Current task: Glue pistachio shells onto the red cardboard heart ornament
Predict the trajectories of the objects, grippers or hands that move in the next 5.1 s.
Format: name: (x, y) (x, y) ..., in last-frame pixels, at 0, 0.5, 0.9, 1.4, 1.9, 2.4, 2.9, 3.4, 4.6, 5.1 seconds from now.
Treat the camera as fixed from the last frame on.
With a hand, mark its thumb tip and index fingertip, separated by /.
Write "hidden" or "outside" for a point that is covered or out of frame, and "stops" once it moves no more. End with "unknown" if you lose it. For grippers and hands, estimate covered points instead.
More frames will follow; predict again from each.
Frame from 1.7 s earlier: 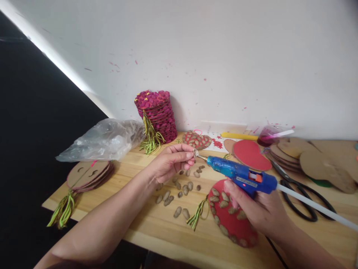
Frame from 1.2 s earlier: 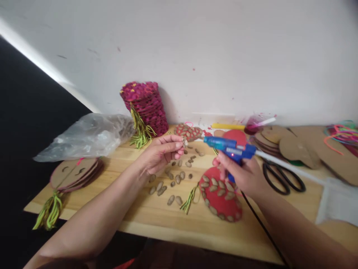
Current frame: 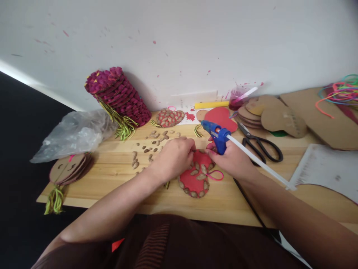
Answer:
blue hot glue gun: (217, 134) (214, 139) stops

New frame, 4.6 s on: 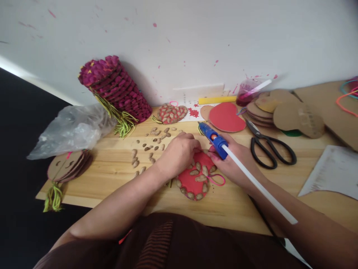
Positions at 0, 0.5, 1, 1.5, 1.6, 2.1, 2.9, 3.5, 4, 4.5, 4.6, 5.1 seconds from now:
blue hot glue gun: (216, 140) (218, 139) (217, 138) (215, 138) (217, 138) (217, 138) (216, 139) (222, 135) (228, 134) (226, 135) stops
left hand: (195, 147)/(200, 152) (193, 150)/(199, 153) (192, 150)/(198, 152) (189, 143)/(195, 139) (184, 138)/(188, 135) (194, 148)/(199, 149) (193, 149)/(200, 151) (156, 119)/(156, 129) (130, 137)/(137, 135) (138, 139)/(138, 140) (140, 136)/(138, 138) (146, 133)/(147, 134)
right hand: (212, 153)/(212, 142) (211, 152)/(213, 145) (210, 151)/(214, 147) (208, 152)/(212, 145) (208, 152)/(213, 143) (208, 152)/(213, 144) (207, 151)/(213, 147) (210, 148)/(217, 144) (214, 146)/(220, 143) (214, 147)/(220, 146) (214, 147)/(220, 147) (212, 147)/(218, 144)

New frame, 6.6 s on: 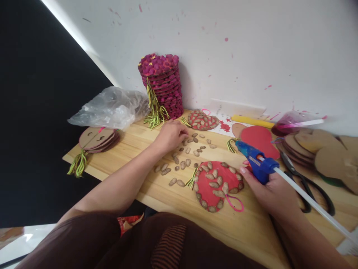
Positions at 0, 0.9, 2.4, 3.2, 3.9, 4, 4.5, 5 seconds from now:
blue hot glue gun: (257, 161) (256, 161) (255, 162) (255, 163) (249, 163) (248, 163) (248, 163) (277, 169)
left hand: (186, 135)/(186, 137) (184, 135)/(184, 137) (216, 162)/(214, 163) (212, 154)/(211, 158) (215, 163)/(214, 164) (215, 163)/(214, 165) (213, 159)/(215, 161) (223, 146)/(218, 145)
right hand: (243, 169)/(247, 167) (241, 169)/(245, 166) (242, 168)/(244, 164) (243, 168)/(244, 164) (236, 172)/(242, 164) (235, 172)/(242, 164) (237, 170)/(243, 165) (258, 174)/(252, 175)

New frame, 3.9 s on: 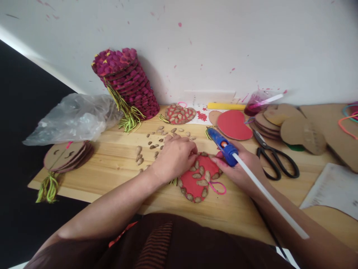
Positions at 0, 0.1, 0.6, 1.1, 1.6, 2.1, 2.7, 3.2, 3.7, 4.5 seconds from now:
blue hot glue gun: (225, 147) (224, 147) (224, 147) (244, 148) (243, 153) (242, 153) (242, 152) (239, 156) stops
left hand: (195, 154)/(195, 155) (195, 154)/(194, 156) (192, 151)/(194, 152) (194, 136)/(192, 136) (194, 138)/(192, 138) (194, 139)/(193, 138) (193, 138)/(192, 138) (191, 135)/(191, 134) stops
right hand: (214, 158)/(220, 149) (214, 158)/(220, 149) (215, 156)/(221, 150) (229, 156)/(225, 158) (227, 163)/(224, 169) (227, 161)/(226, 169) (224, 163)/(224, 170) (224, 165)/(226, 175) (223, 166)/(225, 175) (223, 167)/(223, 176)

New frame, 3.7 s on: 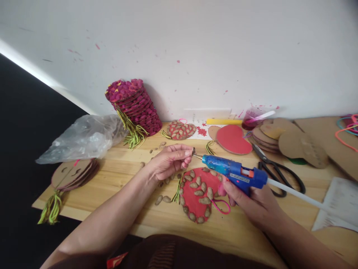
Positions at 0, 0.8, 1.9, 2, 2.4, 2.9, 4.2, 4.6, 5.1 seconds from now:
blue hot glue gun: (237, 173) (237, 173) (234, 162) (232, 163) (230, 165) (228, 166) stops
dark brown pistachio shell: (194, 151) (193, 151) (199, 171) (199, 174) (198, 181) stops
left hand: (192, 153)/(192, 152) (191, 153)/(191, 151) (192, 170)/(198, 170) (194, 170)/(198, 172) (195, 170)/(197, 173) (195, 170)/(196, 173) (196, 169)/(196, 172) (197, 169)/(196, 173) (196, 169)/(196, 175)
right hand: (224, 183)/(227, 192) (224, 184)/(225, 193) (218, 174)/(223, 173) (217, 176)/(221, 175) (215, 178)/(218, 175) stops

